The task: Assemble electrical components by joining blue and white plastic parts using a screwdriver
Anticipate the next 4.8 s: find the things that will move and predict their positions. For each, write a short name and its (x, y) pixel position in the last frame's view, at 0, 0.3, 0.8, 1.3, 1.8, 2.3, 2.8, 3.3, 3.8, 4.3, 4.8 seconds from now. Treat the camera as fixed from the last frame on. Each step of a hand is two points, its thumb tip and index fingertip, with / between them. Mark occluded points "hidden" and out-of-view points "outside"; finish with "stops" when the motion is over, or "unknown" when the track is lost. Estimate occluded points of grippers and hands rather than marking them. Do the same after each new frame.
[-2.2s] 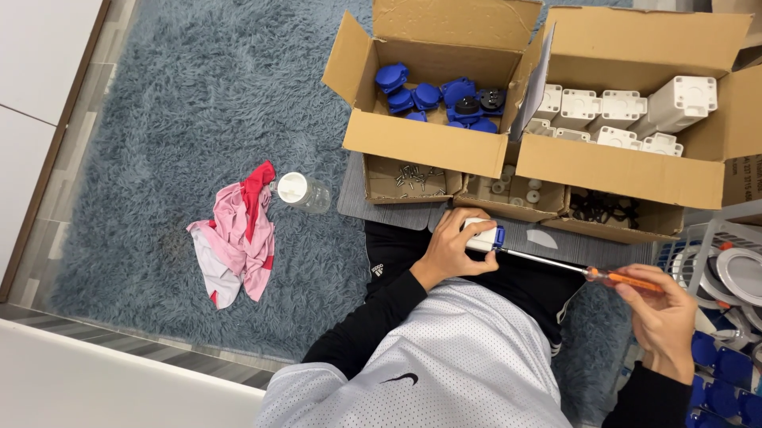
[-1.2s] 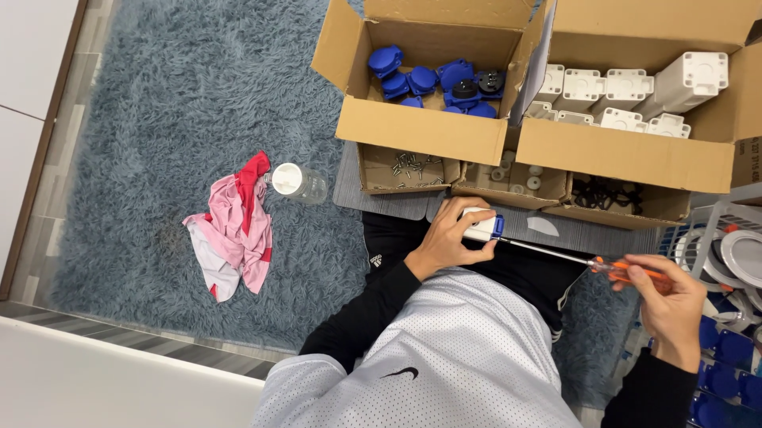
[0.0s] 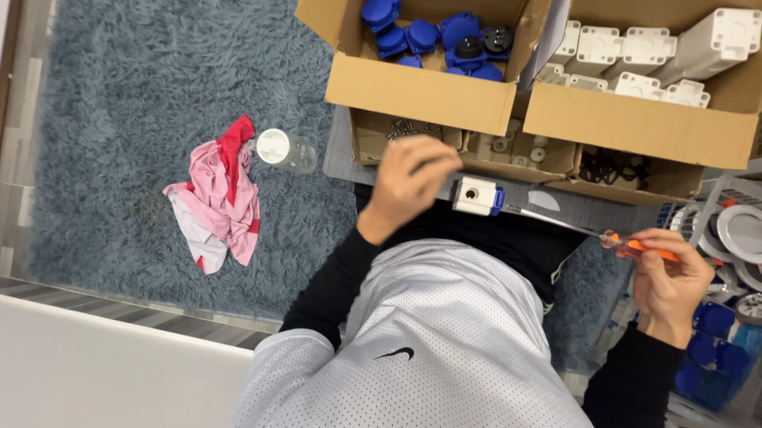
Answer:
orange-handled screwdriver: (608, 239) (609, 239) (608, 236) (605, 240) (592, 239) (586, 237) (583, 237) (578, 237) (580, 233) stops
left hand: (452, 168)/(456, 162) (449, 165)/(449, 156) (501, 232)/(493, 177) (482, 216)/(492, 189) (479, 215)/(488, 193) (496, 225)/(491, 191) (492, 215)/(500, 193) stops
right hand: (647, 250)/(644, 245) (647, 255)/(647, 246) (649, 248)/(649, 236) (650, 249)/(650, 246) (636, 246)/(635, 242) (630, 242)/(621, 238) (607, 254)/(612, 241) (618, 236)/(606, 234) (624, 234)/(608, 225) (611, 242)/(606, 232) (606, 250)/(613, 233)

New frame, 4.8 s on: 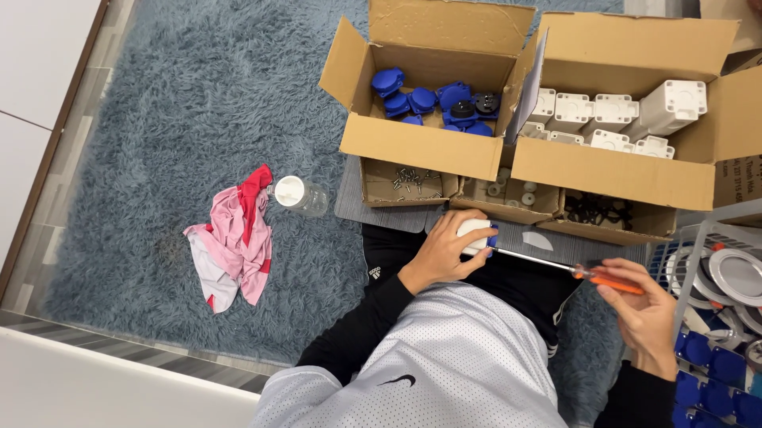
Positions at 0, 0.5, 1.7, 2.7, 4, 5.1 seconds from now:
orange-handled screwdriver: (577, 271) (580, 273) (577, 274) (576, 279) (589, 278) (600, 272)
left hand: (488, 251)/(494, 233) (488, 250)/(494, 232) (482, 250)/(493, 231) (484, 251)/(494, 232) (494, 249)/(499, 242) (482, 245)/(475, 227)
right hand: (601, 289)/(606, 272) (602, 290)/(611, 274) (602, 283)/(614, 278) (611, 274)/(604, 275) (610, 300)/(619, 294) (641, 282)/(642, 279)

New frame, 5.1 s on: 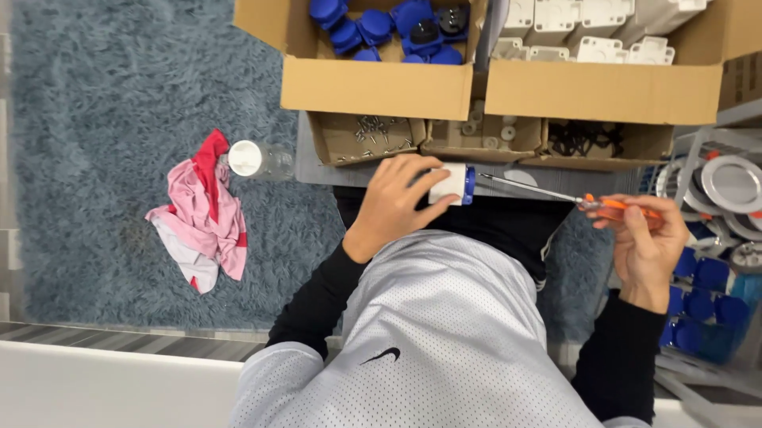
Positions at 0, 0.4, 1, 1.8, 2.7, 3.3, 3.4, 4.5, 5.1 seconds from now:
orange-handled screwdriver: (586, 202) (581, 208) (577, 215) (571, 209) (562, 208) stops
left hand: (455, 195)/(444, 177) (467, 209)/(461, 172) (461, 202)/(460, 191) (464, 200)/(468, 186) (462, 198)/(474, 187) stops
right hand: (629, 208)/(631, 205) (627, 212)/(629, 208) (623, 217)/(626, 212) (615, 210)/(617, 206) (592, 224)/(596, 199) (591, 224)/(592, 204) (594, 214)/(586, 202) (588, 223)/(596, 207) (590, 220)/(595, 208)

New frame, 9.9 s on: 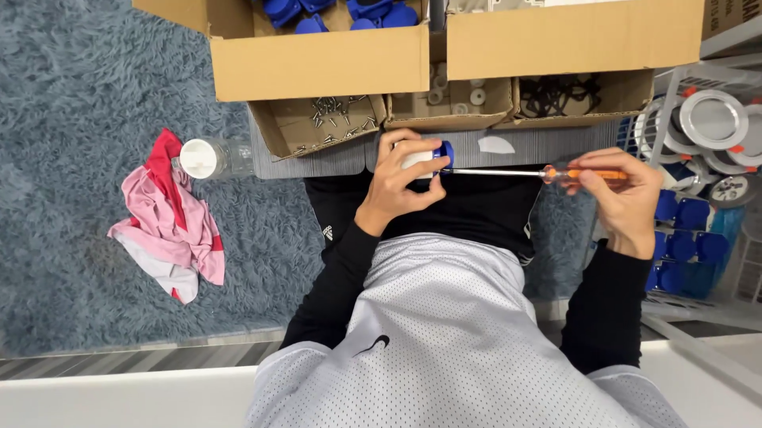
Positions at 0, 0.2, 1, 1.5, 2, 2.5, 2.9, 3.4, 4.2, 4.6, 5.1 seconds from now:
orange-handled screwdriver: (548, 174) (551, 173) (558, 172) (569, 169) (574, 167) (579, 164) (580, 168) (568, 174) (557, 173) (555, 173) (551, 171)
left hand: (436, 171)/(448, 163) (438, 169)/(448, 162) (448, 169)/(448, 165) (445, 170)/(447, 164) (340, 125)/(349, 120) (429, 186)/(419, 163) (445, 185)/(422, 138) (438, 182)/(441, 164) (447, 180)/(446, 162) stops
right hand: (579, 172)/(581, 168) (578, 177)/(587, 175) (584, 187)/(594, 180) (596, 183)/(608, 175) (604, 182)/(615, 172) (629, 171)/(631, 160) (636, 164)/(636, 161) (621, 168)/(620, 167) (605, 164)/(608, 165) (590, 179)/(595, 165) (581, 180)/(583, 164)

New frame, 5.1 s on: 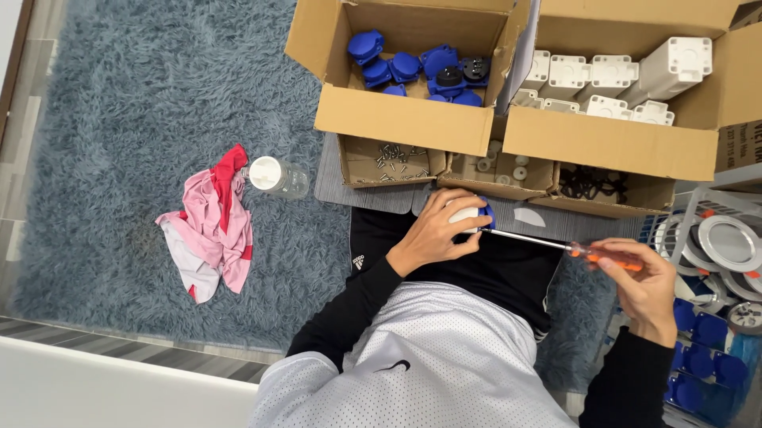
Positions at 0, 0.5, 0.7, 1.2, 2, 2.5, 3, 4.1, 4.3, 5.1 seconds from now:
right hand: (601, 262)/(604, 248) (605, 250)/(600, 245) (602, 259)/(607, 250) (604, 249)/(599, 245) (598, 260)/(604, 247) (600, 251)/(601, 241) (601, 245)/(595, 239) (591, 262)/(598, 246) (607, 245)/(594, 243) (599, 267)/(610, 258)

